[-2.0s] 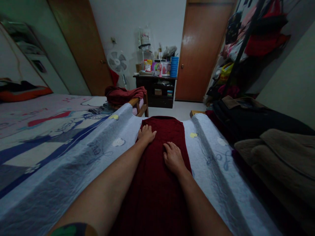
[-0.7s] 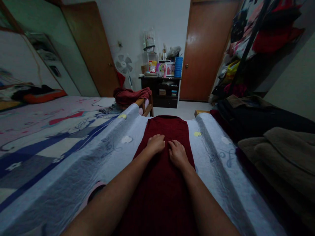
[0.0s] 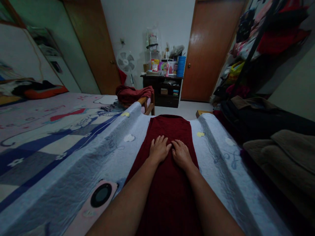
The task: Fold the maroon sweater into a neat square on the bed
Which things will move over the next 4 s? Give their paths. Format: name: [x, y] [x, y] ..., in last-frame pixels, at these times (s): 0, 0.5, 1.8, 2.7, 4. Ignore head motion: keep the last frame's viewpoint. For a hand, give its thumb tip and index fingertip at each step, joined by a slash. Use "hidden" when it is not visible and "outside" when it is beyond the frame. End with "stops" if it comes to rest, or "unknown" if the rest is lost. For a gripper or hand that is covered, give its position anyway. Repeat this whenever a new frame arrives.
left hand: [171, 145]/[168, 139] [164, 142]/[165, 137] [159, 138]/[158, 135] [161, 140]/[161, 137] [164, 139]/[166, 134]
right hand: [174, 149]/[172, 142] [174, 149]/[172, 141] [169, 152]/[165, 145] stops

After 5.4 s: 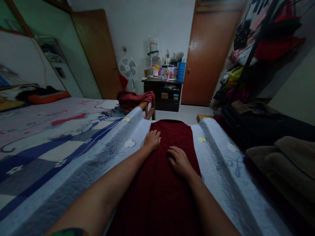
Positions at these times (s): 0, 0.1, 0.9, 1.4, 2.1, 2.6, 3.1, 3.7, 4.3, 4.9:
maroon sweater: [165, 176] [165, 176] [165, 179] [169, 182] [167, 185] [167, 186] [168, 186] stops
left hand: [160, 138]/[161, 134] [159, 139]/[160, 136] [155, 158]/[157, 150] [153, 170]/[153, 157] [149, 167]/[151, 157] [144, 163]/[149, 159] [155, 171]/[155, 160] [155, 171]/[154, 159] [150, 180]/[155, 170] [152, 189]/[151, 172]
right hand: [171, 158]/[166, 152] [171, 158]/[166, 152] [170, 157]/[167, 151] [168, 159]/[167, 150] [162, 178]/[159, 166] stops

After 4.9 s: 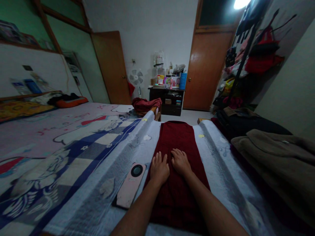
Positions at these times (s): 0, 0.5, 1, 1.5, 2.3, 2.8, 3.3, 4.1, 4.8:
left hand: [167, 164]/[166, 155] [163, 164]/[165, 155] [163, 163]/[166, 157] [164, 165]/[166, 159] [164, 169]/[167, 163] [164, 170]/[167, 167] [164, 172]/[167, 168] [165, 176]/[167, 165] [165, 165]/[170, 160]
right hand: [173, 158]/[171, 152] [173, 158]/[171, 159] [171, 171]/[171, 159] [171, 170]/[171, 159] [171, 170]/[171, 160] [172, 170]/[171, 160] [172, 170]/[172, 160] [173, 171]/[168, 166] [172, 186]/[168, 181]

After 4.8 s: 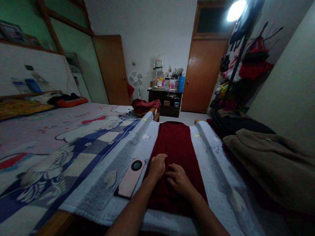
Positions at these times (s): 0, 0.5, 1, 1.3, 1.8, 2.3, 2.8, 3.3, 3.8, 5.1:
left hand: [163, 160]/[168, 156] [168, 161]/[173, 158] [168, 160]/[173, 158] [168, 160]/[173, 158] [166, 160]/[171, 153] [164, 160]/[167, 148] [165, 158]/[169, 150] [168, 159]/[169, 153] [167, 160]/[170, 153] [168, 161]/[172, 155]
right hand: [169, 179]/[165, 175] [169, 181]/[164, 179] [171, 186]/[166, 187] [171, 186]/[168, 191] [176, 163]/[171, 164] [170, 158]/[165, 153] [170, 164]/[165, 160] [170, 173]/[165, 169] [169, 182]/[164, 177] [179, 172]/[176, 175]

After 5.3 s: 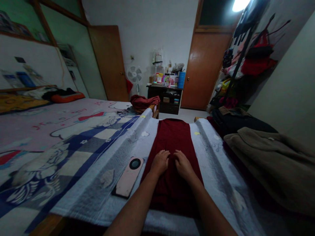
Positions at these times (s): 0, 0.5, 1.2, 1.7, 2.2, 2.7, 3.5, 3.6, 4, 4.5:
left hand: [167, 158]/[171, 153] [167, 159]/[171, 153] [167, 159]/[171, 153] [169, 160]/[171, 153] [169, 161]/[171, 153] [168, 161]/[171, 153] [168, 161]/[171, 153] [168, 161]/[171, 153] [168, 161]/[171, 153] [169, 170]/[174, 161]
right hand: [177, 159]/[172, 155] [173, 161]/[174, 152] [177, 162]/[184, 154] [180, 166]/[184, 158] [181, 169]/[187, 161] [170, 174]/[176, 162] unknown

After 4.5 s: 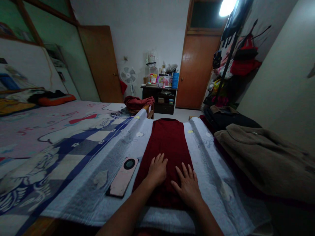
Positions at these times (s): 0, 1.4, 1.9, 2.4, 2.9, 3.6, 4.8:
left hand: [164, 168]/[168, 159] [165, 173]/[169, 164] [165, 174]/[170, 166] [166, 182]/[171, 169] [167, 181]/[168, 168] stops

